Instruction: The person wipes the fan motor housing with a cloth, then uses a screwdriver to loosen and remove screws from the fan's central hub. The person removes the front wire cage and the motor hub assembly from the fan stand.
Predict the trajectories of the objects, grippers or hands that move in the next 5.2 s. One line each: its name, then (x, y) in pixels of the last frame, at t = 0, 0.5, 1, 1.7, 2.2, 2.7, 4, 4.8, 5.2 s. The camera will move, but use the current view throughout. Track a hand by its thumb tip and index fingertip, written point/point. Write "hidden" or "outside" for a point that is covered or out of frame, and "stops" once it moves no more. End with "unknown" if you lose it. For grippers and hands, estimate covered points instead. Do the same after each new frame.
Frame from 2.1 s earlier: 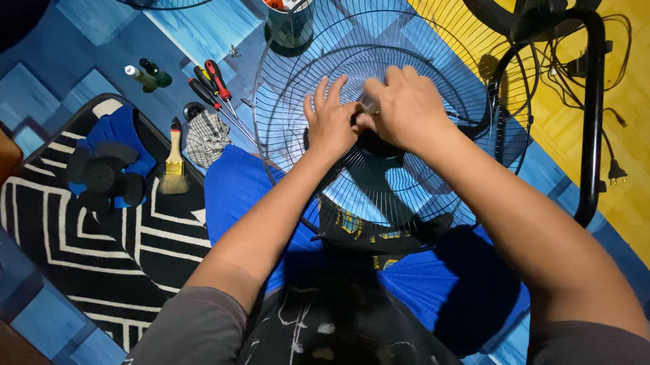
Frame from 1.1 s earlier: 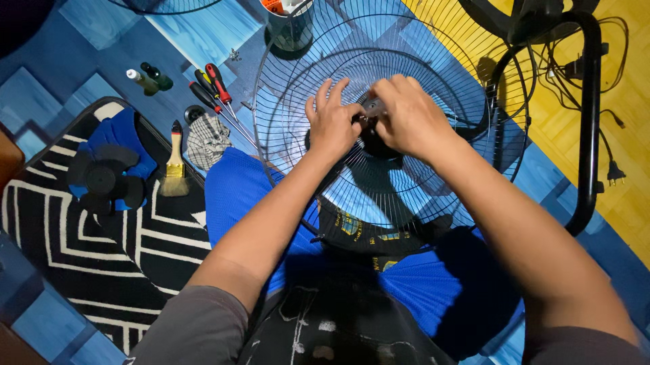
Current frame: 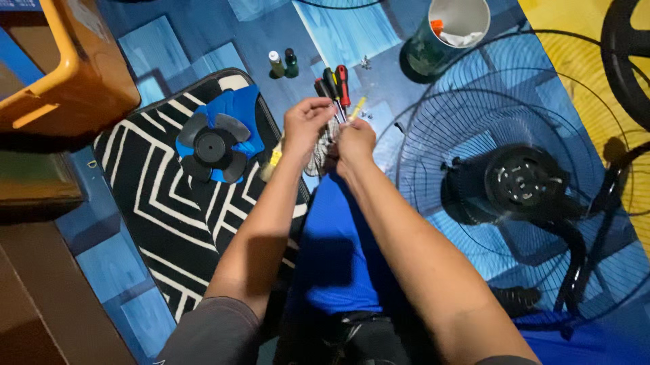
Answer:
black wire fan cage: (528, 182) (528, 182) (528, 182) (507, 195) (522, 197) (541, 175) outside (456, 1) (446, 1)
small yellow tester screwdriver: (355, 111) (388, 143) (370, 146) stops
left hand: (333, 109)/(331, 102) (362, 125)/(362, 122) (354, 119)/(355, 112) (386, 148)/(385, 141) (380, 138)/(384, 130) (374, 149)/(363, 120) (510, 223)/(492, 163) (339, 36)/(342, 28) (375, 59)/(406, 58)
right hand: (342, 126)/(343, 119) (383, 143)/(395, 151) (332, 119)/(337, 114) (606, 266)/(637, 274) (627, 272)/(621, 264) outside outside (496, 104)/(499, 101) (475, 124)/(484, 114)

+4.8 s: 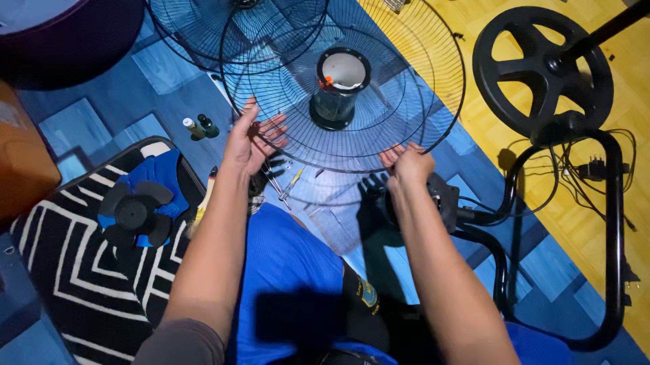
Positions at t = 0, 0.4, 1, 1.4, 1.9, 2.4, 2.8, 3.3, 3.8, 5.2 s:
black wire fan cage: (342, 73) (338, 73) (337, 68) (342, 98) (370, 152) stops
round black fan motor: (429, 206) (429, 206) (429, 206) (429, 206) (430, 231) (435, 228) (447, 224) (439, 217) (434, 220) (453, 232)
left hand: (251, 106)/(256, 97) (294, 117)/(322, 113) (284, 119)/(312, 102) (263, 162)/(293, 150) (382, 228)/(381, 211) (377, 217)/(376, 205) (387, 217)/(395, 196) (389, 207)/(391, 201) (385, 210)/(388, 207) (425, 260)/(417, 204)
right hand: (407, 142)/(408, 140) (392, 162)/(399, 152) (386, 155)/(390, 147) (374, 169)/(368, 175) (471, 267)/(474, 260) (467, 241)/(472, 235) (446, 245)/(494, 212) (422, 261)/(470, 194) (420, 258)/(467, 197) (454, 232)/(465, 233)

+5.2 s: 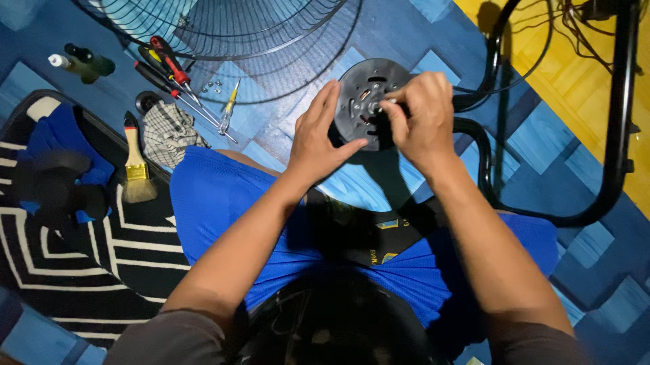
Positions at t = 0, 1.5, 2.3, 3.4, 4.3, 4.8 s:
round black fan motor: (373, 105) (355, 118) (348, 115) (352, 133) stops
small oil bottle with white cap: (71, 65) (71, 65) (71, 65) (76, 91) (303, 159) (369, 178)
left hand: (363, 146)/(336, 82) (352, 151)/(318, 94) (347, 148)/(311, 93) (93, 90)/(69, 75) (297, 163)/(299, 137) (359, 178)/(351, 157)
right hand: (381, 105)/(392, 103) (371, 122)/(371, 112) (358, 112)/(367, 109) (174, 123)/(167, 110) (309, 172)/(305, 148) (355, 188)/(354, 167)

